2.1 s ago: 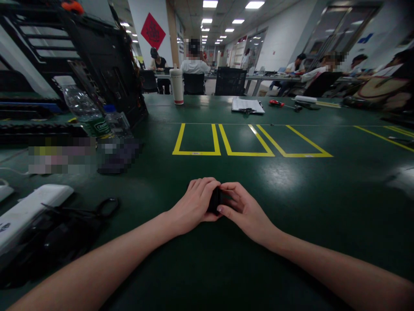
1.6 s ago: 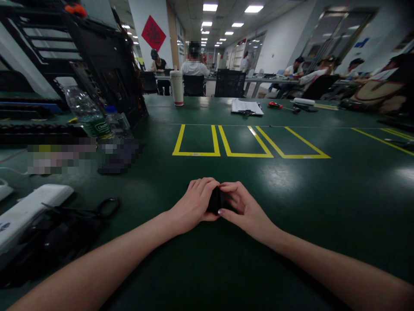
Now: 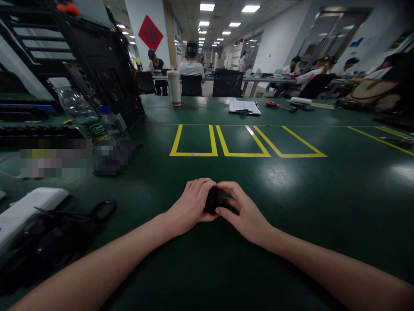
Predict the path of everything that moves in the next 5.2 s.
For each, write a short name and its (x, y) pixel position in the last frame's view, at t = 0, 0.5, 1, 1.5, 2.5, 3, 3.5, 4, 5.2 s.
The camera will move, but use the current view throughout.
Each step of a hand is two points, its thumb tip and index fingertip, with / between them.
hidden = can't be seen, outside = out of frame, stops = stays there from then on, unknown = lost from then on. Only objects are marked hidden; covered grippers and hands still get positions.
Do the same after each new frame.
black cylindrical camera lens: (212, 200) (211, 200) (212, 200) (216, 190) stops
left hand: (216, 214)/(220, 187) (218, 215)/(219, 186) (220, 216)/(225, 182) (222, 206)/(228, 176) (217, 203)/(226, 176) stops
right hand: (220, 210)/(217, 189) (218, 204)/(217, 188) (216, 205)/(216, 192) (219, 195)/(218, 182) (221, 196)/(219, 187) (222, 196)/(217, 185) (222, 192)/(218, 184) stops

